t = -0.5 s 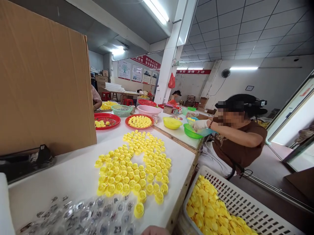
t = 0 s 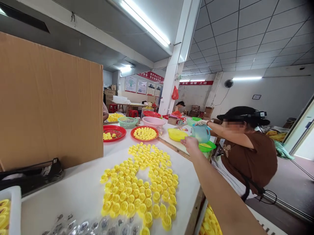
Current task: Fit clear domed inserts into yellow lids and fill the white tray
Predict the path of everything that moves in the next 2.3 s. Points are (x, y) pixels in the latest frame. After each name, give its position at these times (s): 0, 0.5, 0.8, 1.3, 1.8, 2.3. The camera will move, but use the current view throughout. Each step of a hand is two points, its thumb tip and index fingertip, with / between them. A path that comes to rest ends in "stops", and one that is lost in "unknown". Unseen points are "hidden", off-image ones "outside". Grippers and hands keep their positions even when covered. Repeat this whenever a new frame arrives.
yellow round lid: (145, 232) (145, 232) (145, 232) outside outside outside
right hand: (181, 132)/(181, 131) (174, 226)/(173, 227) outside/(148, 232) outside/(145, 231) outside outside

